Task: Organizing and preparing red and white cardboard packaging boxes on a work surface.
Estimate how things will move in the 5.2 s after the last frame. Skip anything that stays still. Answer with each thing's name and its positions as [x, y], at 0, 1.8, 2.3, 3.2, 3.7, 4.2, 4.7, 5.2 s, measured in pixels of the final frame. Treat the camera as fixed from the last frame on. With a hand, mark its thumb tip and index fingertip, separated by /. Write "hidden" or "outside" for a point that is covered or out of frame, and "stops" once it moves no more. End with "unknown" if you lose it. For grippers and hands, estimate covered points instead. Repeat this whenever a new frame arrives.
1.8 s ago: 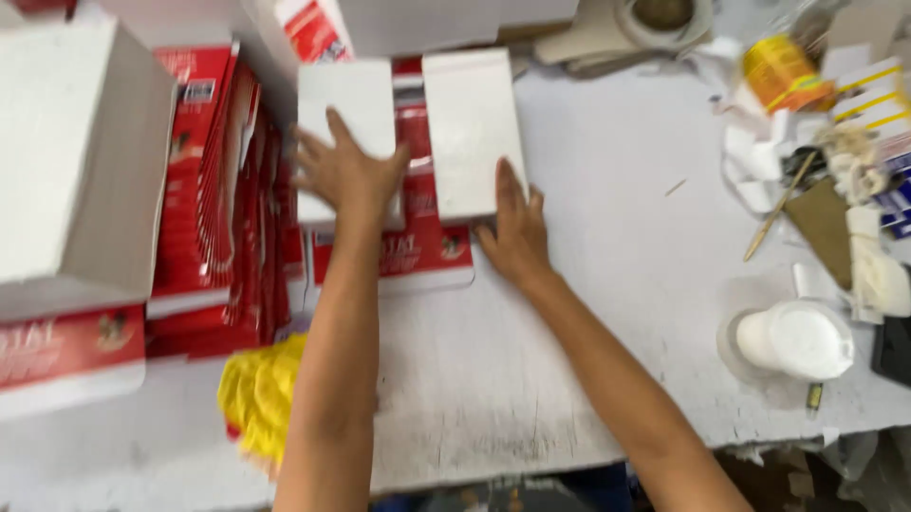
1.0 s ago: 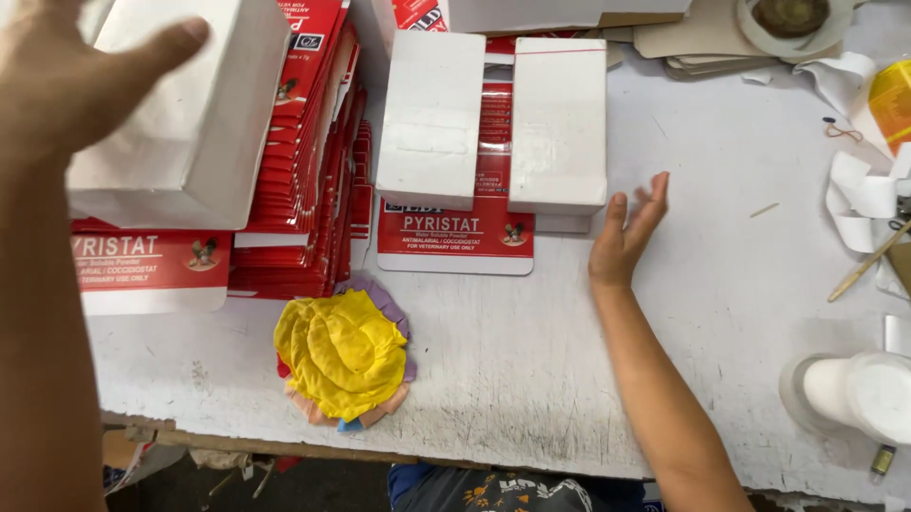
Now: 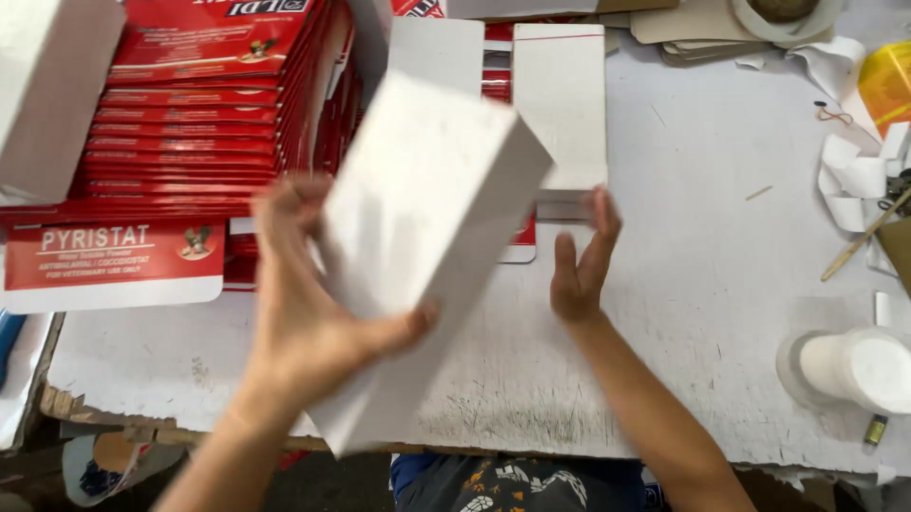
long white block: [420, 242] [6, 344] stops
plain white block: [50, 100] [50, 100] outside [358, 389] [331, 364] stops
round yellow cloth pad: hidden [651, 204] [598, 215] stops
stack of flat red cartons: [206, 100] [206, 100] [206, 100] [206, 100] [206, 100] [149, 115] [143, 122] [139, 108]
right hand: [562, 244]/[594, 202] [654, 229]/[686, 203] [441, 309]/[437, 274] [521, 256]/[517, 236] [404, 191]/[383, 175] [376, 129]/[365, 106] [290, 167]/[328, 143] [307, 137]/[310, 135]

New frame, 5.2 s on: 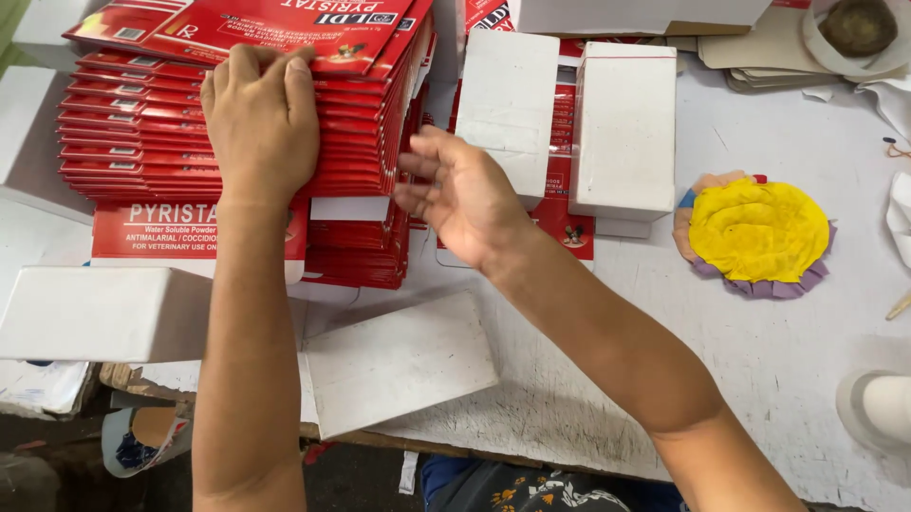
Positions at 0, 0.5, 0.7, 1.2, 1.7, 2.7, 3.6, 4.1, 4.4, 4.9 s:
white block with red tape: [508, 111] [508, 111] [508, 111] [508, 111] [508, 111] [508, 111] [508, 111] [508, 111] [508, 111] [511, 72]
white block with thin red line: [625, 129] [625, 129] [625, 129] [625, 129] [625, 129] [625, 129] [645, 112] [805, 148] [831, 161] [831, 161]
stack of flat red cartons: [242, 92] [259, 94] [254, 91] [584, 117] [619, 230] [660, 365] [661, 379] [670, 379] [666, 377] [589, 172]
left hand: [290, 60]/[300, 47] [327, 97]/[320, 55] [333, 110]/[321, 66] [366, 292]/[322, 220] [406, 293]/[386, 273] [727, 416]/[723, 367] [667, 163]/[607, 78] [820, 199]/[778, 115] [774, 138]/[725, 66] [534, 117]/[468, 63]
right hand: [420, 137]/[409, 133] outside/[363, 31] [367, 39]/[365, 56] [806, 93]/[790, 66] unknown

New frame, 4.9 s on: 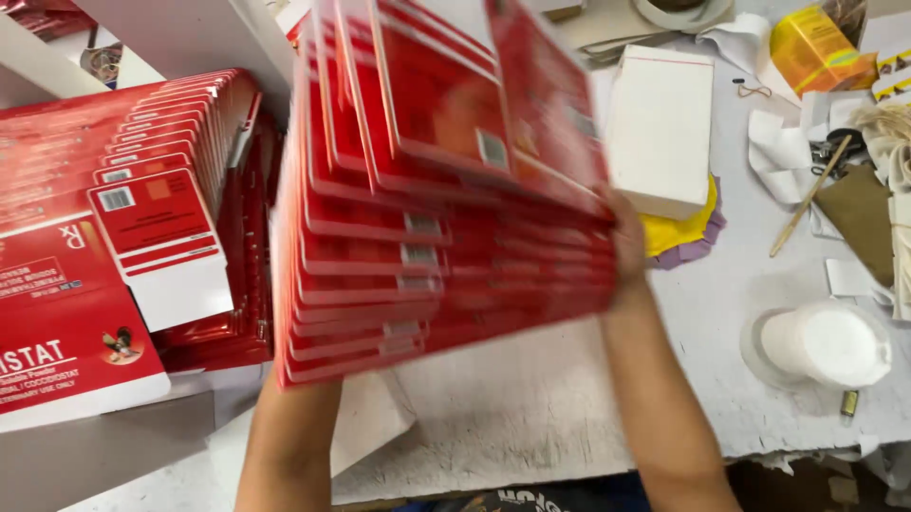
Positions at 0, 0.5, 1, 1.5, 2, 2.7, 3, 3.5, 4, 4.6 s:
white block with red tape: [339, 136] [316, 100] [120, 270] [258, 153] [366, 154] [350, 157] stops
stack of flat red cartons: [448, 199] [439, 144] [419, 167] [466, 171] [459, 171] [449, 193] [453, 184] [459, 184] [447, 167] [422, 263]
left hand: [392, 156]/[314, 121] [322, 142]/[302, 124] [86, 457]/outside [339, 230]/[223, 143] [422, 189]/[356, 139] [465, 318]/[435, 297] [448, 310]/[431, 300] [457, 323]/[429, 290] [500, 346]/[446, 310] [460, 320]/[426, 297]
right hand: [612, 192]/[587, 182] [539, 163]/[510, 160] [520, 169]/[509, 154] [520, 152]/[514, 139] [519, 152]/[516, 144] [519, 158]/[543, 134] [528, 151]/[552, 129] [574, 129]/[545, 134] [556, 146]/[535, 143] [586, 140]/[631, 95]

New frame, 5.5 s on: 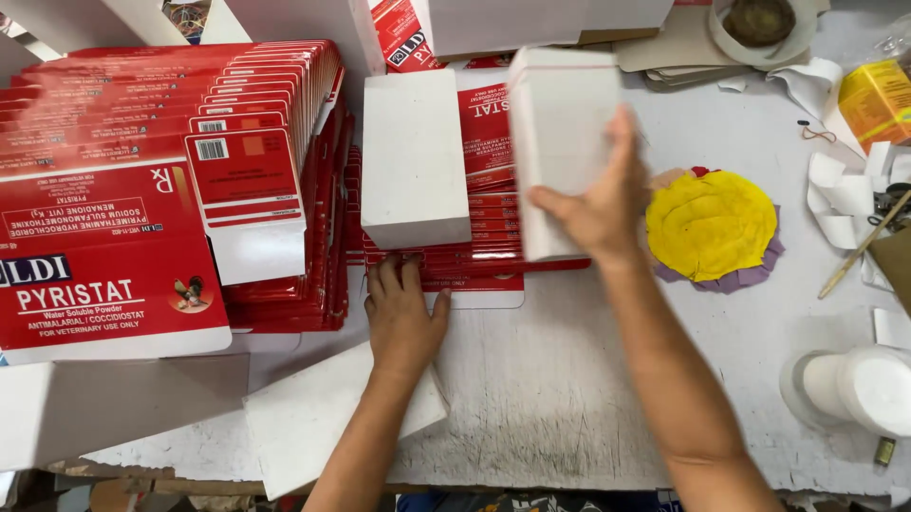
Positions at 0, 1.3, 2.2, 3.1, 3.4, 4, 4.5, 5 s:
white block with thin red line: [567, 154] [534, 152] stops
plain white block: [335, 415] [533, 155] [468, 148] stops
stack of flat red cartons: [149, 192] [149, 192] [149, 192] [127, 176] [140, 187] [364, 174] [548, 313] [606, 309]
left hand: [446, 293]/[412, 259] [511, 232]/[554, 107] [220, 282]/[165, 233] [207, 176]/[146, 159] [216, 178]/[158, 160] outside [466, 350]/[426, 267] [439, 425]/[426, 367]
right hand: [533, 194]/[622, 110] outside [363, 142]/[361, 92] [241, 41]/[250, 40] [237, 109]/[272, 82] [572, 183]/[585, 101] [642, 319]/[670, 262] [726, 421]/[812, 286]

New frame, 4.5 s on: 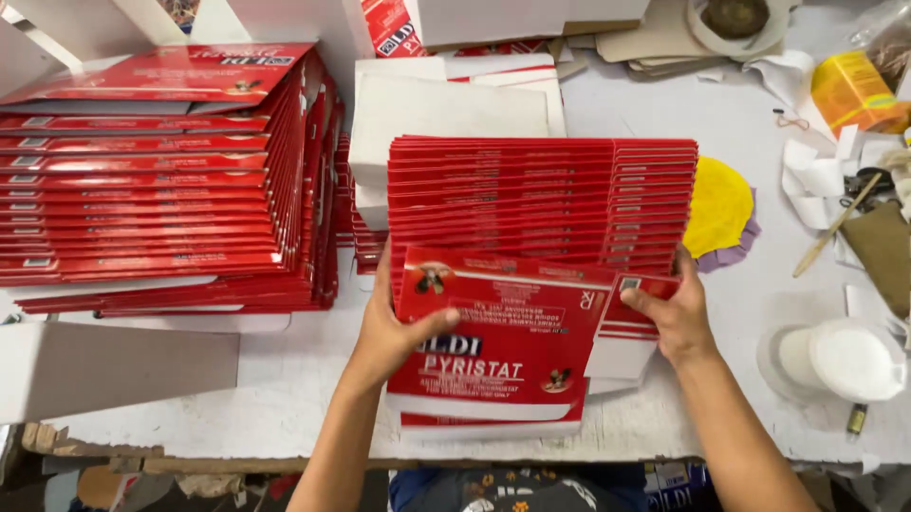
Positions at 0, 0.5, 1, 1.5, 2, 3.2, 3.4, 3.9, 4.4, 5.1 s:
stack of flat red cartons: [534, 277] [585, 267] [533, 283] [553, 298] [562, 380] [566, 380] [563, 385] [568, 394] [569, 398] [576, 399]
left hand: [454, 311]/[416, 237] [431, 386]/[419, 333] [428, 372]/[361, 243] [442, 354]/[395, 297] [348, 344]/[387, 329] [337, 375]/[378, 310] [333, 372]/[384, 314] [337, 385]/[380, 312] [342, 391]/[388, 321] [341, 403]/[383, 330]
right hand: [626, 285]/[652, 231] [696, 364]/[774, 234] [731, 234]/[673, 158] [653, 344]/[675, 295] [790, 326]/[744, 341] [752, 408]/[742, 292] [792, 355]/[717, 288] [795, 360]/[728, 298] [795, 364]/[721, 301] [824, 380]/[750, 315]

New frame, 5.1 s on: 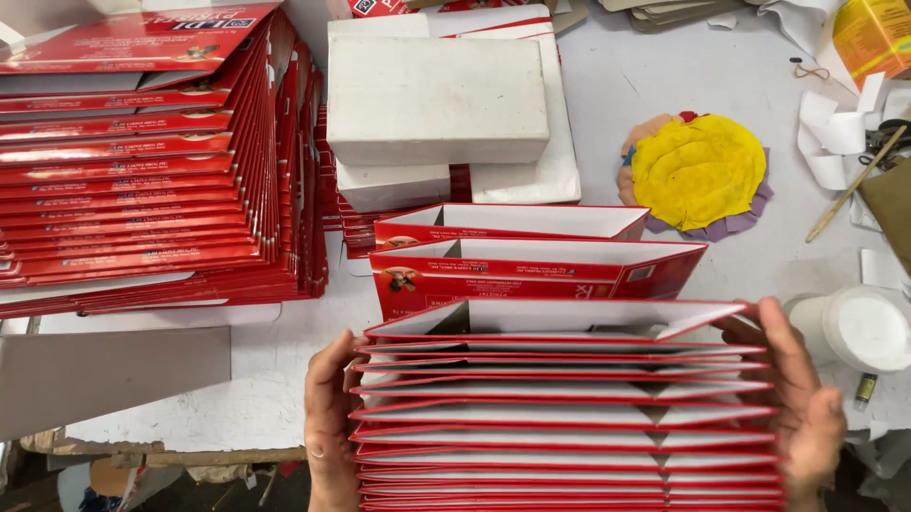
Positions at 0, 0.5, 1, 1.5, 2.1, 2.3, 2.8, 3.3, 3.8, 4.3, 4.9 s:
stack of flat red cartons: [567, 412] [564, 428] [568, 429] [569, 441] [573, 430] [573, 436] stops
left hand: [302, 433]/[356, 336] [308, 452]/[366, 338] [354, 346]/[368, 363] [333, 399]/[348, 354] [275, 498]/[356, 373] [334, 447]/[372, 373] [287, 496]/[367, 372] [284, 489]/[376, 388] [367, 466]/[360, 392] [363, 375]/[381, 381] [342, 460]/[374, 373]
right hand: [845, 389]/[759, 309] [817, 382]/[729, 317] [831, 395]/[747, 318] [834, 399]/[735, 332] [853, 419]/[754, 359] [840, 426]/[757, 349] [848, 432]/[749, 340] [874, 420]/[757, 313] [905, 435]/[791, 320] [862, 431]/[751, 335] [771, 410]/[765, 330]

